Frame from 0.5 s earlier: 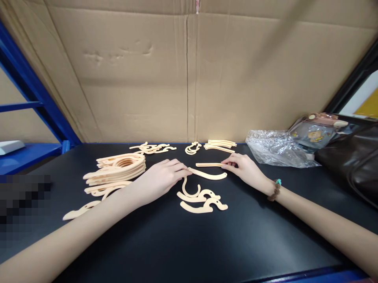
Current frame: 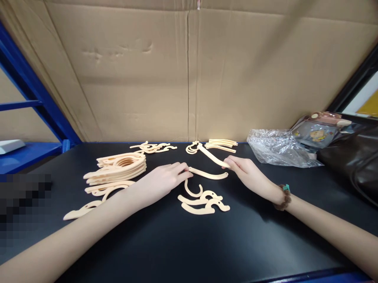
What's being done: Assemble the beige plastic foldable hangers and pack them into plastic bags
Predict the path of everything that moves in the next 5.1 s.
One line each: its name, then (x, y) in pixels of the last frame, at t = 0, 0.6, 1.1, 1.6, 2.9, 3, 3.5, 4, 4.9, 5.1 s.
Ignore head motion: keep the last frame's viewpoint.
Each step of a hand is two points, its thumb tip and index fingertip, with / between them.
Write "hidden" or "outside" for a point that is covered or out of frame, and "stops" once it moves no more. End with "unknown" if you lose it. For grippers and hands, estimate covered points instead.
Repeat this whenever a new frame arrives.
beige plastic hanger hook: (191, 193) (220, 174) (230, 188) (230, 157) (221, 170) (221, 172) (216, 178) (214, 184) (221, 174) (210, 160)
beige curved hanger arm: (213, 158) (210, 186) (209, 197) (200, 194) (189, 190) (188, 190) (190, 193) (191, 194) (188, 191) (176, 181)
left hand: (176, 178)/(192, 177) (197, 174)/(202, 178) (204, 179)/(205, 184) (204, 191)/(194, 196) (199, 194)/(195, 195) (202, 193)/(195, 195) (206, 200)/(200, 204) (210, 209)/(204, 208) (207, 197)/(203, 197) (198, 181)/(198, 181)
right hand: (226, 158)/(232, 171) (214, 184)/(207, 180) (211, 189)/(211, 186) (222, 163)/(223, 170) (216, 180)/(212, 170) (215, 181)/(211, 171) (214, 189)/(206, 174) (213, 194)/(207, 187) (214, 188)/(214, 182) (217, 178)/(212, 170)

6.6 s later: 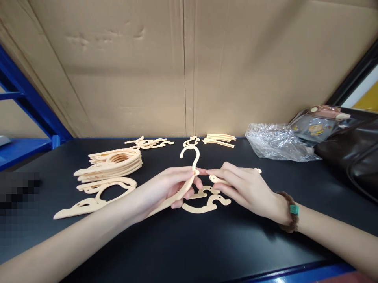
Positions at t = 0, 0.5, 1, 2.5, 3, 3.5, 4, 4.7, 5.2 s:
beige plastic hanger hook: (194, 153) (198, 159) (193, 158) (199, 168) (198, 164) (201, 160) (203, 153) (219, 157) (230, 155)
beige curved hanger arm: (172, 199) (176, 200) (174, 198) (174, 202) (174, 203) (186, 190) (191, 176) (206, 172) (215, 170)
beige curved hanger arm: (227, 180) (216, 181) (216, 181) (213, 188) (213, 186) (214, 184) (220, 170) (230, 169) (240, 169)
left hand: (198, 170)/(208, 176) (203, 173)/(207, 187) (201, 176)/(205, 178) (201, 182)/(205, 186) (201, 178)/(207, 180) (199, 184)/(203, 191) (194, 179)/(188, 184) (186, 180)/(194, 173) (193, 179)/(186, 184)
right hand: (216, 185)/(206, 174) (215, 187)/(204, 177) (212, 186)/(204, 180) (209, 194)/(206, 193) (208, 190)/(210, 191) (210, 189)/(209, 188) (216, 172)/(216, 173) (228, 167)/(235, 172) (238, 164)/(243, 165)

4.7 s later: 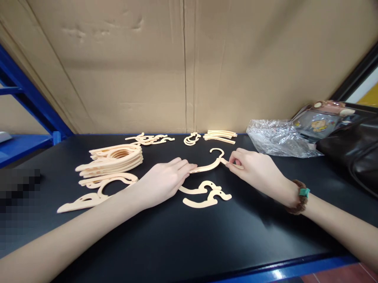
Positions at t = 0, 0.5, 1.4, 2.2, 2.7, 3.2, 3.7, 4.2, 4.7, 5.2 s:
beige plastic hanger hook: (220, 153) (231, 151) (232, 150) (228, 156) (229, 155) (230, 153) (229, 158) (228, 159) (230, 157) (229, 153)
beige curved hanger arm: (207, 167) (215, 166) (213, 170) (211, 178) (210, 182) (211, 182) (211, 183) (210, 184) (210, 186) (208, 177)
beige curved hanger arm: (230, 164) (241, 165) (265, 171) (260, 174) (262, 178) (261, 177) (262, 178) (260, 176) (261, 177) (264, 177)
beige notched hanger end piece: (200, 189) (200, 189) (186, 175) (186, 181) (188, 183) (189, 184) (187, 187) (182, 188) (176, 185) (180, 178)
left hand: (186, 175)/(195, 168) (194, 174)/(187, 179) (183, 169)/(186, 170) (201, 188)/(181, 187) (204, 188)/(184, 188) (205, 189)/(185, 192) (203, 187)/(186, 194) (200, 191)/(185, 194) (204, 193)/(183, 190) (195, 181)/(179, 179)
right hand: (229, 163)/(235, 167) (239, 160)/(244, 161) (217, 175)/(211, 167) (213, 181)/(210, 182) (212, 184)/(212, 185) (212, 185)/(214, 186) (211, 186)/(213, 186) (211, 189)/(209, 188) (211, 190)/(209, 189) (213, 184)/(212, 179)

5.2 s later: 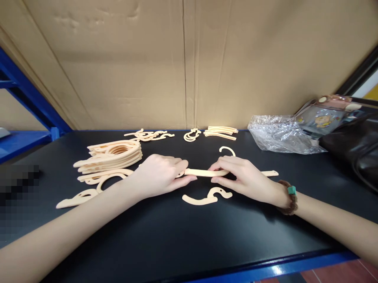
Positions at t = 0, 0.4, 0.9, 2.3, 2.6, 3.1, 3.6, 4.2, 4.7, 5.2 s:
beige plastic hanger hook: (229, 149) (226, 150) (223, 151) (201, 162) (190, 165) hidden hidden (162, 161) stops
beige curved hanger arm: (207, 173) (208, 168) (203, 164) (193, 175) (181, 179) (184, 177) (168, 172) (146, 166) stops
beige curved hanger arm: (265, 174) (270, 175) (261, 164) (219, 169) (209, 173) (209, 173) (196, 184) (192, 187) (190, 184) (189, 184)
beige notched hanger end piece: (178, 175) hidden hidden hidden hidden (164, 160) (154, 160) (152, 154) stops
beige notched hanger end piece: (209, 198) (209, 198) (209, 198) (209, 198) (209, 198) (222, 198) (231, 184) (223, 176) (220, 179) (220, 179)
left hand: (194, 177)/(178, 175) (186, 163)/(182, 163) (178, 161)/(180, 163) (175, 164)/(185, 172) (174, 160)/(175, 170) (185, 182)/(196, 182) (202, 190)/(184, 184) (188, 194)/(191, 190) (204, 188)/(186, 189) (203, 189)/(185, 191)
right hand: (213, 180)/(212, 176) (213, 175)/(215, 173) (216, 168)/(219, 165) (213, 178)/(205, 162) (214, 185)/(205, 173) (224, 181)/(218, 187) (219, 178)/(231, 170) (215, 180)/(219, 179) (212, 193)/(214, 186) (215, 195)/(207, 182)

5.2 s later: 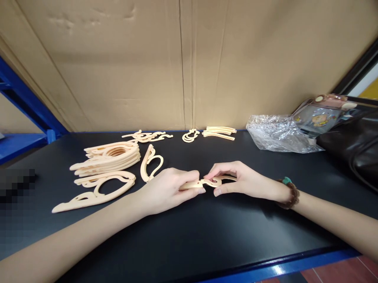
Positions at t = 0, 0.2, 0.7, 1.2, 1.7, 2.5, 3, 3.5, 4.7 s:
beige notched hanger end piece: (219, 180) (220, 183) (221, 186) (221, 187) (221, 186) (223, 186) (224, 187) (224, 187) (224, 182)
left hand: (202, 190)/(184, 192) (203, 190)/(185, 192) (203, 192)/(187, 194) (203, 193)/(187, 193) (201, 196)/(192, 195) (206, 192)/(192, 194) (205, 192)/(193, 195) (206, 193)/(194, 194) (205, 188)/(193, 188)
right hand: (214, 196)/(206, 183) (214, 199)/(209, 187) (216, 205)/(210, 190) (214, 206)/(212, 194) (212, 206)/(210, 195) (219, 201)/(208, 191) (218, 204)/(209, 194) (215, 208)/(208, 196) (214, 199)/(205, 180)

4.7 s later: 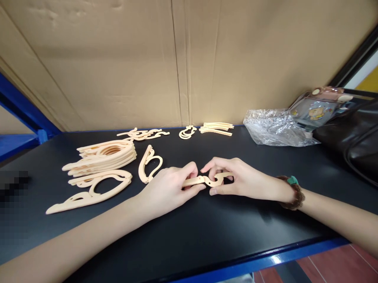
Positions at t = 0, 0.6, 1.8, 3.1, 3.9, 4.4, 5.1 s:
beige plastic hanger hook: (158, 161) (158, 156) (158, 156) hidden hidden (192, 164) (200, 155)
beige curved hanger arm: (142, 167) (142, 163) (141, 164) (165, 168) (181, 180) (180, 174) (181, 169)
beige curved hanger arm: (190, 182) (194, 171) (195, 172) (215, 169) (217, 175) (211, 173) (208, 171)
beige notched hanger end piece: (148, 156) (147, 154) (144, 155) (157, 165) (156, 165) stops
beige notched hanger end piece: (219, 178) (221, 168) (221, 168) (238, 145) (232, 145) (215, 156) hidden
left hand: (201, 185)/(188, 185) (195, 176)/(185, 181) (195, 177)/(186, 182) (195, 177)/(197, 179) (191, 182)/(205, 180) (193, 174)/(200, 163) (192, 170)/(198, 159)
right hand: (210, 195)/(201, 176) (211, 178)/(216, 178) (212, 177)/(216, 171) (245, 156)/(237, 158) (232, 152)/(235, 157) (221, 160)/(219, 155) (219, 172)/(218, 174)

